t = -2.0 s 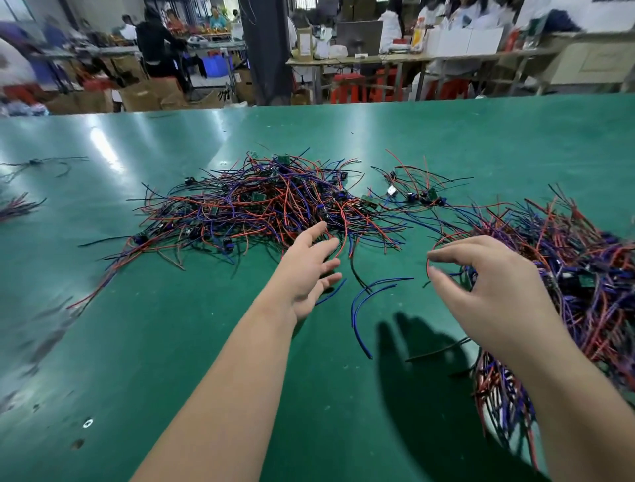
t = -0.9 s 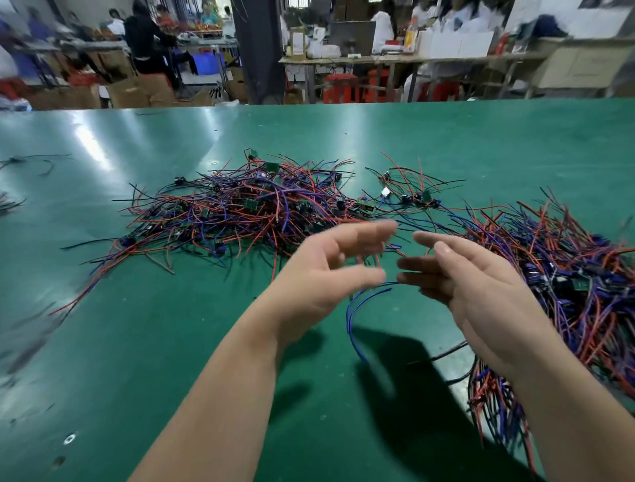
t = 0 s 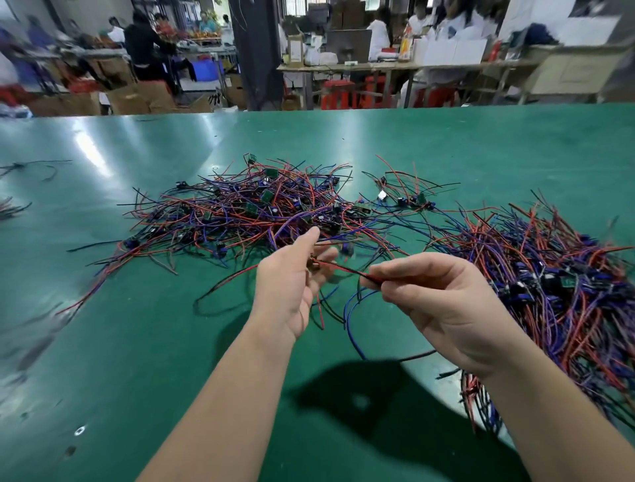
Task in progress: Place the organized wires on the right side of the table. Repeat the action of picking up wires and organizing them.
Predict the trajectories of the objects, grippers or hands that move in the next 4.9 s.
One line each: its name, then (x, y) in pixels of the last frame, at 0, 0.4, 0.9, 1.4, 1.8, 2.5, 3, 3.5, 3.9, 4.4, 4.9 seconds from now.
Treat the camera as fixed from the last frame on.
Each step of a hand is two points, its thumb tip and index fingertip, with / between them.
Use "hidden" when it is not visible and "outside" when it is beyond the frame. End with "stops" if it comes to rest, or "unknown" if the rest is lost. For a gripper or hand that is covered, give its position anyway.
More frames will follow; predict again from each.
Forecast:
small circuit module with red, black and blue wires: (314, 263) (288, 238) (355, 292) (387, 287) (392, 287) (422, 361) (367, 242) (414, 261) (402, 304) (385, 313) (441, 249)
left hand: (318, 229)/(325, 240) (289, 222)/(255, 212) (369, 272)/(333, 174) (400, 300)/(358, 204) (388, 277)/(394, 284) (427, 370)/(426, 365) (369, 245)/(360, 228) (393, 272)/(411, 256) (408, 301)/(406, 292) (403, 300)/(391, 301) (377, 260)/(379, 275)
right hand: (388, 299)/(380, 274) (410, 267)/(390, 259) (402, 261)/(376, 267) (394, 276)/(391, 277) (400, 271)/(388, 266) (501, 220)/(513, 221) (440, 252)/(442, 238) (428, 245)/(428, 248) (401, 256)/(404, 269) (491, 223)/(503, 214) (418, 257)/(427, 236)

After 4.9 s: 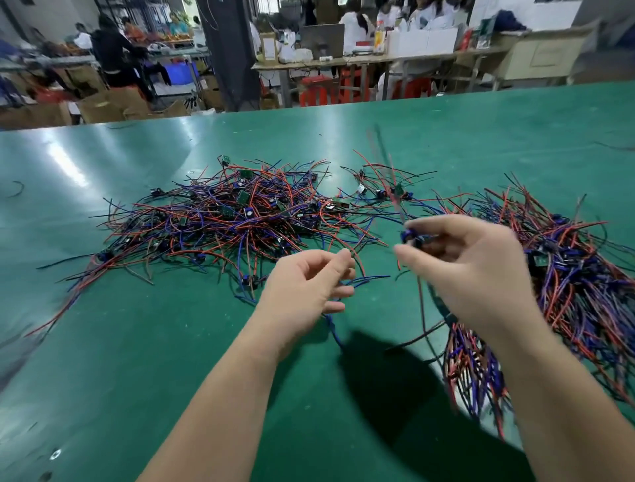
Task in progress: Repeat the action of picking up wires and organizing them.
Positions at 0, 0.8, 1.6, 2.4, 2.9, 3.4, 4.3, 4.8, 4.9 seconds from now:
small circuit module with red, black and blue wires: (250, 281) (259, 242) (284, 209) (357, 263) (364, 264) (381, 238) (310, 241) (370, 269) (372, 274)
left hand: (352, 253)/(355, 269) (275, 242)/(262, 221) (293, 219)/(249, 186) (326, 241)/(330, 226) (320, 253)/(328, 237) (245, 249)/(211, 227) (312, 220)/(332, 227) (372, 256)/(384, 283) (377, 264)/(386, 280)
right hand: (391, 248)/(399, 226) (439, 229)/(431, 212) (401, 247)/(392, 238) (395, 238)/(390, 230) (403, 229)/(401, 228) (435, 214)/(433, 209) (373, 291)/(323, 285) (379, 251)/(370, 246) (378, 258)/(369, 254)

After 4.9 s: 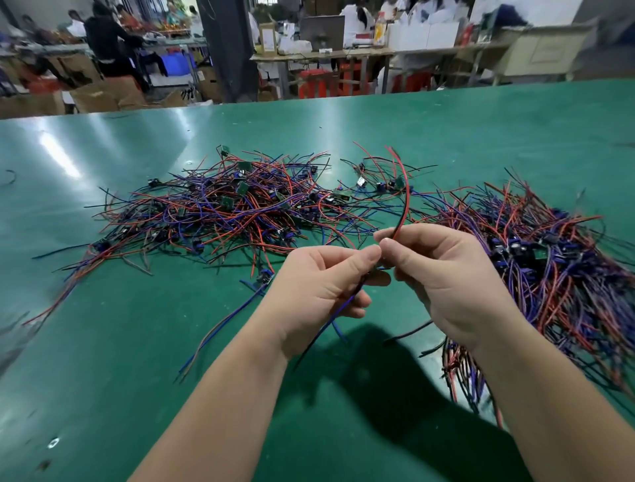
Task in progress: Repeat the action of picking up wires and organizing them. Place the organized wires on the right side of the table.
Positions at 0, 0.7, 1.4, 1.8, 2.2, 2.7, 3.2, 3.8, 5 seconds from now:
small circuit module with red, black and blue wires: (378, 262) (394, 321) (356, 313) (368, 317) (361, 237) (385, 253) (402, 313) (387, 332) hidden
left hand: (382, 253)/(390, 270) (406, 331)/(397, 335) (372, 320)/(357, 328) (382, 301)/(387, 304) (382, 261)/(353, 233) (368, 278)/(375, 247) (404, 320)/(400, 319) (390, 340)/(384, 336) (276, 260)/(265, 261)
right hand: (382, 248)/(374, 244) (444, 206)/(460, 208) (431, 218)/(442, 217) (461, 193)/(467, 203) (382, 276)/(376, 247) (401, 233)/(393, 227) (420, 218)/(419, 218) (465, 193)/(471, 218) (475, 220)/(466, 184)

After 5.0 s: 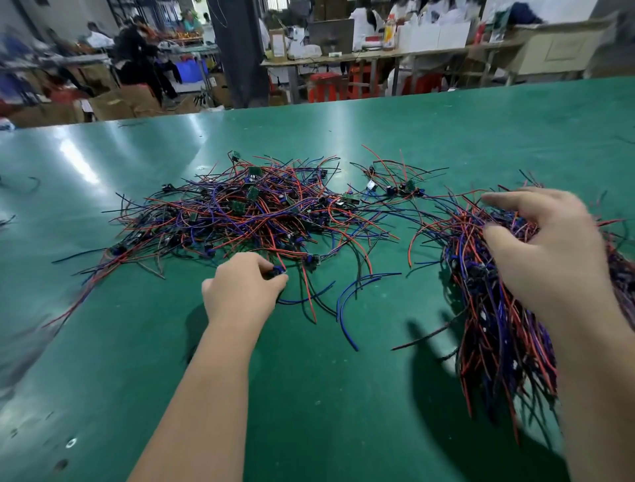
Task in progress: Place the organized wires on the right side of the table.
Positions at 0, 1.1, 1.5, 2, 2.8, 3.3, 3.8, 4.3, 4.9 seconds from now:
small circuit module with red, black and blue wires: (275, 271) (388, 246) (383, 276) (381, 349) (422, 263) (398, 318) (383, 326) (428, 243) hidden
small circuit module with red, black and blue wires: (311, 260) (311, 260) (311, 260) (311, 260) (311, 260) (311, 260) (311, 260) (313, 252) (316, 243)
left hand: (285, 265)/(274, 266) (400, 262)/(395, 235) (393, 289)/(386, 284) (397, 356)/(410, 345) (388, 282)/(414, 259) (411, 322)/(398, 309) (396, 314)/(398, 305) (355, 240)/(363, 262) (319, 254)/(324, 248)
right hand: (488, 225)/(478, 189) (398, 240)/(387, 241) (386, 253)/(382, 264) (455, 206)/(458, 223) (420, 233)/(412, 225) (403, 248)/(393, 250) (516, 193)/(540, 167) (411, 251)/(408, 230) (446, 235)/(451, 201)

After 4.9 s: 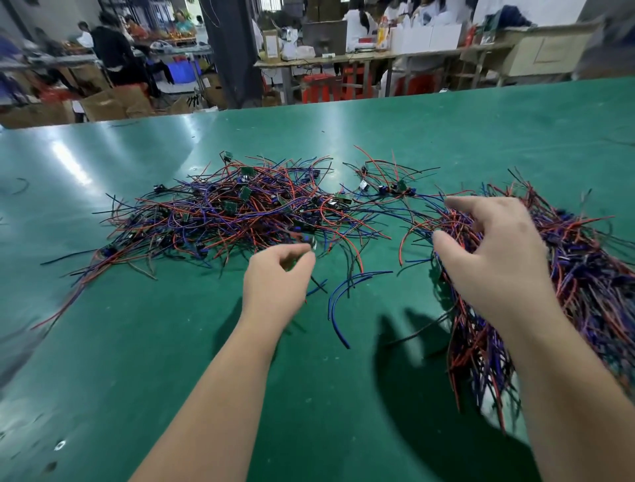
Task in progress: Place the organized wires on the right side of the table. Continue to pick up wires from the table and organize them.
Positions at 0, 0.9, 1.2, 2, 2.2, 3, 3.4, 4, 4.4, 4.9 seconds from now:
small circuit module with red, black and blue wires: (307, 241) (205, 153) (390, 170) (401, 229) (371, 258) (378, 283) (388, 300) (388, 322) (345, 239) (395, 287)
left hand: (311, 253)/(315, 246) (258, 205)/(240, 174) (366, 261)/(385, 217) (388, 268)/(401, 268) (365, 244)/(383, 270) (371, 253)/(356, 252) (394, 318)/(388, 309) (417, 344)/(426, 323) (380, 250)/(349, 240) (404, 274)/(399, 272)
right hand: (435, 232)/(440, 198) (388, 249)/(374, 247) (443, 196)/(400, 197) (416, 227)/(418, 207) (384, 255)/(387, 231) (374, 266)/(368, 242) (410, 223)/(414, 225) (497, 185)/(476, 188) (388, 268)/(369, 249) (390, 250)/(385, 255)

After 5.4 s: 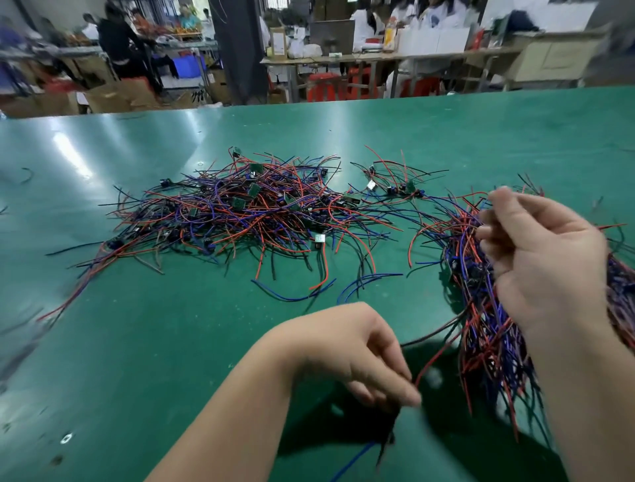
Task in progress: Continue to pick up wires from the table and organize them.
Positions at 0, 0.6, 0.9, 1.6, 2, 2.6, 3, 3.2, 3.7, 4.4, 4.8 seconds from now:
small circuit module with red, black and blue wires: (395, 407) (388, 278) (480, 211) hidden hidden hidden hidden hidden hidden hidden hidden
small circuit module with red, black and blue wires: (319, 240) (319, 240) (347, 229) (423, 201) (410, 246) (369, 232) (397, 273) (396, 297) (408, 357) (380, 249) (411, 235)
left hand: (419, 395)/(410, 382) (387, 260)/(384, 275) (324, 228)/(327, 246) (311, 197)/(326, 209) (257, 181)/(310, 191) (377, 231)/(382, 244) (402, 259)/(420, 286) (416, 289)/(398, 308) (418, 380)/(393, 372) (388, 249)/(390, 256) (417, 307)/(437, 271)
right hand: (495, 190)/(492, 201) (361, 287)/(362, 257) (460, 209)/(470, 179) (413, 246)/(421, 190) (386, 265)/(383, 246) (365, 273)/(371, 216) (400, 251)/(385, 264) (406, 250)/(399, 260) (456, 211)/(458, 213) (397, 277)/(390, 239) (426, 227)/(423, 235)

